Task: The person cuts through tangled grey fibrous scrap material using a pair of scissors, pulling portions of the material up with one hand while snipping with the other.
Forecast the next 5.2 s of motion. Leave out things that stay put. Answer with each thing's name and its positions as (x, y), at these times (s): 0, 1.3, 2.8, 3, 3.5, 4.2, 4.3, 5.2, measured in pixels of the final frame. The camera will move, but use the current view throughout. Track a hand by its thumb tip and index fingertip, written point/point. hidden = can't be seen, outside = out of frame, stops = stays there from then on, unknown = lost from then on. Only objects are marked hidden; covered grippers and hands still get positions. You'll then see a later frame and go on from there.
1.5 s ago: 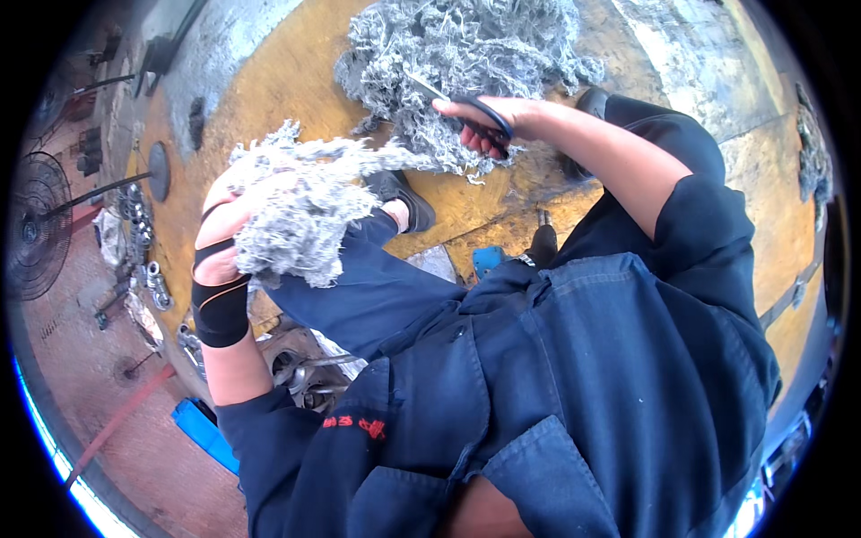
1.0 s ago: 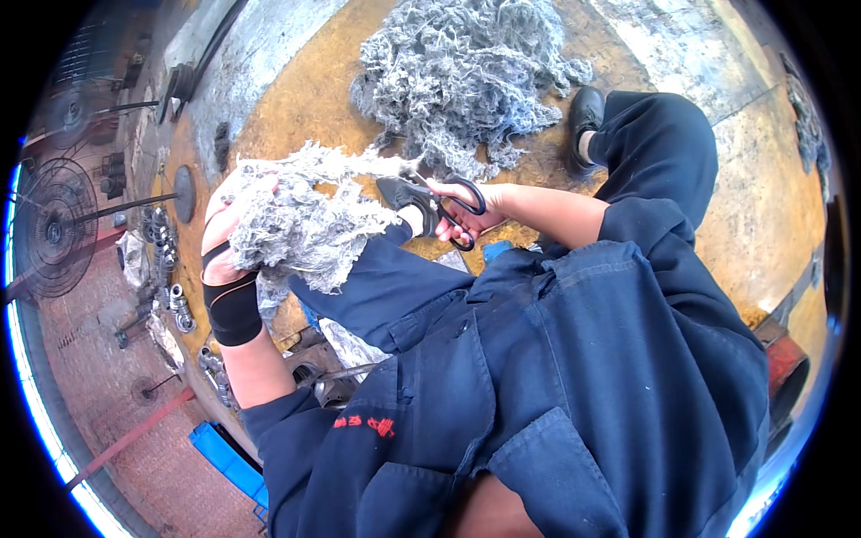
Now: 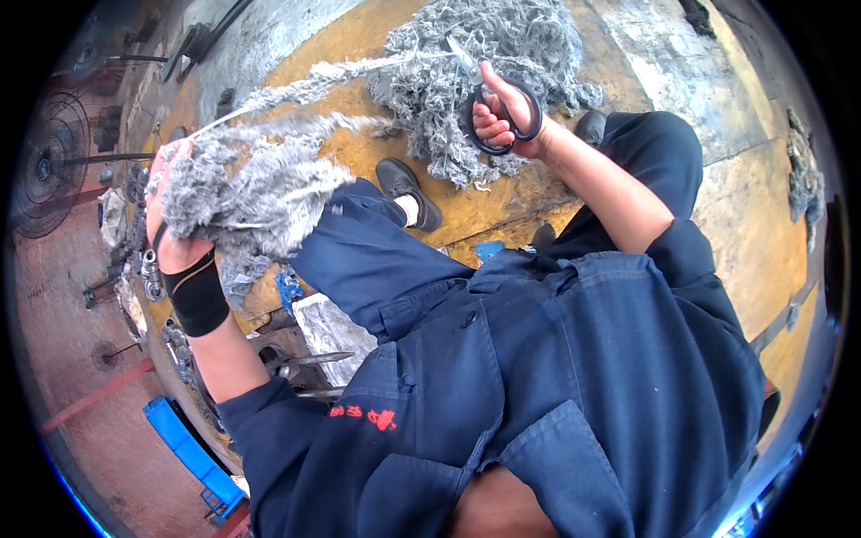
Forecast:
black-handled scissors: (490, 91) (527, 49) (540, 42) (533, 39) (525, 39) (481, 39) (470, 39) (448, 27)
clump of grey fibres: (249, 188) (207, 173) hidden hidden hidden hidden hidden hidden
clump of grey fibres: hidden hidden (464, 173) (461, 169) (401, 73) (315, 10) (315, 21) (421, 52)
left hand: (175, 173)/(192, 141) (175, 159)/(175, 164) (461, 171)/(459, 174) (468, 177)/(466, 181) (377, 51)/(388, 52) outside outside (412, 39)/(437, 38)
right hand: (488, 61)/(492, 111) (514, 28)/(520, 64) (534, 24)/(519, 58) (520, 21)/(515, 53) (505, 23)/(514, 48) (454, 46)/(475, 54) (445, 57)/(461, 49) (433, 53)/(453, 27)

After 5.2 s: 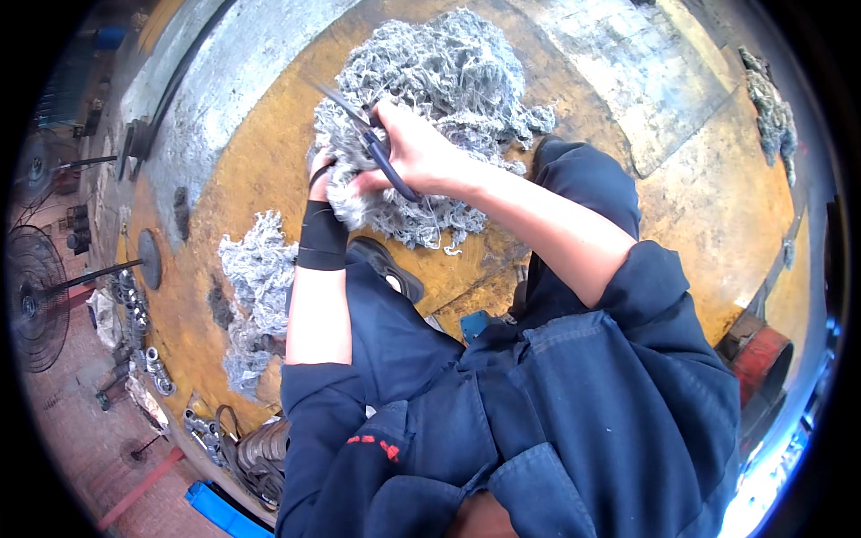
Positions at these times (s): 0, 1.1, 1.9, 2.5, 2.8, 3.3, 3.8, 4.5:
black-handled scissors: (369, 137) (413, 133) (352, 205) (411, 141) (434, 130) (439, 60) (454, 67) (447, 91)
clump of grey fibres: (350, 164) (258, 171) (251, 190) (213, 263) (200, 307) hidden hidden hidden
left hand: (336, 140)/(364, 129) (238, 171)/(252, 143) (227, 188)/(249, 160) (205, 251)/(214, 247) (175, 308)/(182, 309) (282, 193)/(286, 202) (416, 190)/(354, 188) (430, 247)/(404, 239)
right hand: (361, 183)/(375, 131) (386, 116)/(403, 159) (335, 172)/(357, 222) (400, 115)/(406, 158) (418, 103)/(423, 145) (391, 84)/(419, 84) (418, 68)/(440, 85) (413, 101)/(439, 114)

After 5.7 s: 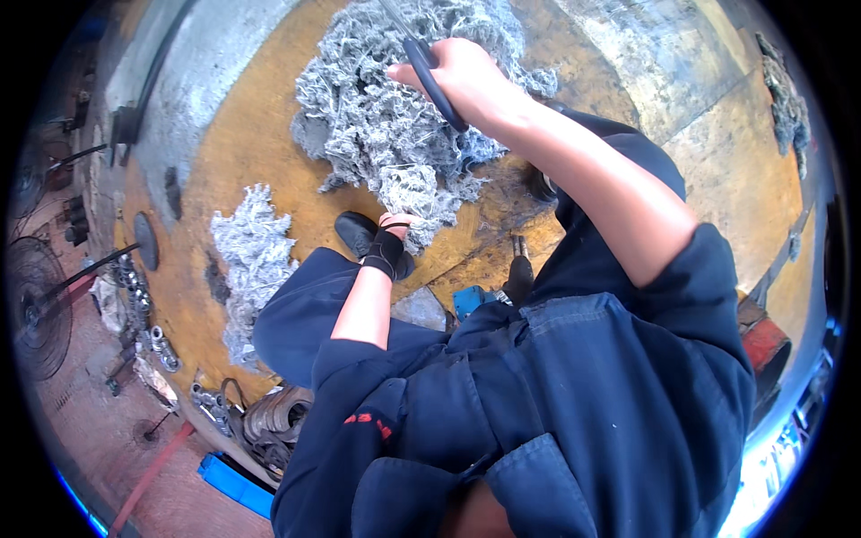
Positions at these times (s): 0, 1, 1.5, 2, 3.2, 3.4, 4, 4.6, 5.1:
black-handled scissors: (421, 65) (400, 53) (430, 20) outside (357, 21) outside outside outside outside
clump of grey fibres: (414, 199) (197, 32) (328, 43) (288, 70) (349, 89) (344, 50) (391, 21) (215, 97) (122, 47)
left hand: (419, 216)/(410, 219) (139, 48)/(170, 14) (256, 60)/(289, 27) (239, 82)/(254, 66) (318, 48)/(329, 36) (309, 42)/(326, 31) (384, 103)/(372, 81) (157, 98)/(163, 90) unknown
right hand: (394, 74)/(430, 88) (346, 73)/(378, 61) (362, 32)/(352, 30) (419, 9)/(423, 6) (357, 54)/(359, 7) (356, 34)/outside outside outside outside

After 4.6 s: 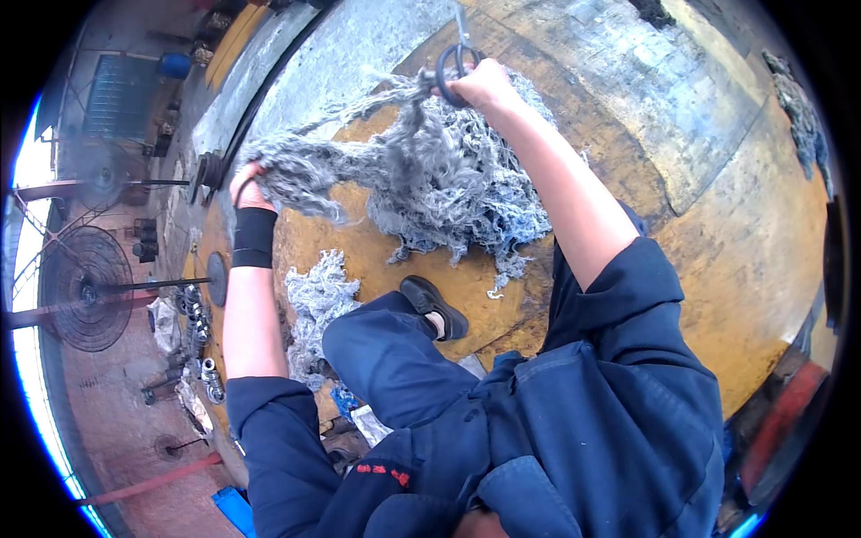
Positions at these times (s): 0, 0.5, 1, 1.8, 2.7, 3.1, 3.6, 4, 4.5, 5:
black-handled scissors: (460, 56) (457, 71) (414, 75) (373, 123) (519, 84) (465, 83) (421, 192) (400, 293) (422, 305) (429, 230)
clump of grey fibres: (303, 172) (232, 116) (276, 83) (275, 151) (244, 198) (250, 193) (402, 270) (412, 312) (427, 307) (460, 309)
left hand: (258, 164)/(262, 158) (173, 102)/(182, 85) (211, 63)/(226, 44) (232, 124)/(247, 115) (198, 185)/(203, 179) (199, 187)/(207, 172) (370, 279)/(375, 247) (365, 269)/(408, 258) (427, 273)/(443, 252) (458, 281)/(464, 262)
right hand: (437, 89)/(460, 87) (442, 85)/(473, 83) (387, 106)/(422, 89) (356, 160)/(378, 144) (513, 77)/(523, 86) (468, 107)/(476, 106) (388, 199)/(391, 210) (411, 306)/(414, 283) (440, 320)/(444, 290) (434, 262)/(454, 243)

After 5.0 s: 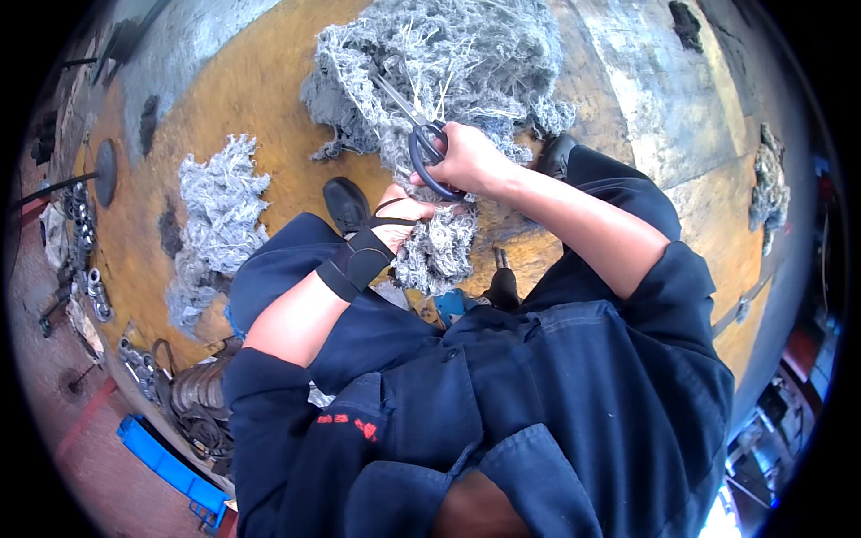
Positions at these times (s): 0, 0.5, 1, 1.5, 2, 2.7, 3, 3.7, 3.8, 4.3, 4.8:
black-handled scissors: (421, 134) (450, 66) (500, 50) (507, 25) (474, 138) (490, 198) (470, 192) (466, 190) (457, 186) stops
clump of grey fibres: (435, 242) (430, 238) (435, 227) (429, 226) (411, 240) (411, 238) (411, 238) (409, 235) (409, 233) (404, 229) (401, 228)
left hand: (443, 209)/(448, 184) (450, 195)/(442, 203) (447, 197)/(452, 193) (430, 184)/(440, 183) (408, 178)/(427, 190) (414, 192)/(426, 200) (415, 188)/(425, 193) (411, 185)/(418, 189) (411, 182)/(419, 186) (409, 178)/(415, 179) (407, 178)/(412, 176)
right hand: (420, 178)/(447, 160) (450, 94)/(467, 77) (479, 58)/(490, 67) (488, 33)/(515, 38) (451, 137)/(483, 173) (471, 200)/(517, 225) (453, 195)/(499, 219) (446, 187)/(491, 215) (438, 184)/(483, 212) (435, 184)/(480, 219) (433, 187)/(475, 220)

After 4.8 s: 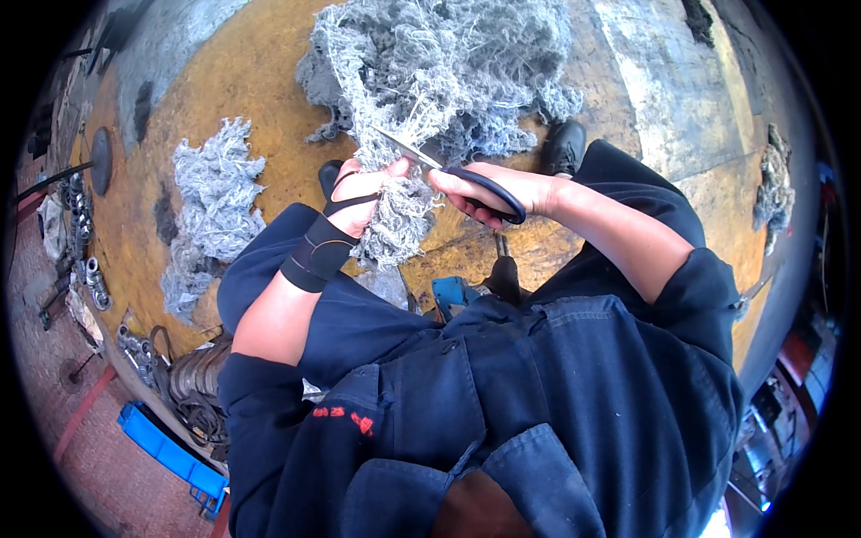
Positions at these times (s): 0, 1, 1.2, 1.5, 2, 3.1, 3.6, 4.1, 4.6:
black-handled scissors: (452, 174) (458, 173) (473, 159) (495, 173) (494, 187) (452, 165) (488, 130) (488, 177) (461, 166)
clump of grey fibres: (397, 215) (383, 206) (395, 219) (401, 226) (401, 219) (402, 201) (405, 213) (400, 242) (406, 250)
left hand: (404, 162)/(410, 160) (403, 174)/(371, 186) (399, 170)/(406, 172) (402, 180)/(409, 181) (396, 172)/(404, 172) (395, 146)/(393, 133) (401, 157)/(415, 156) (367, 175)/(402, 175) (388, 195)/(407, 187)
right hand: (432, 173)/(476, 208) (435, 172)/(483, 208) (463, 187)/(502, 170) (482, 186)/(504, 208) (475, 187)/(520, 220) (434, 155)/(474, 200) (455, 128)/(504, 149) (469, 186)/(509, 213) (434, 182)/(493, 195)

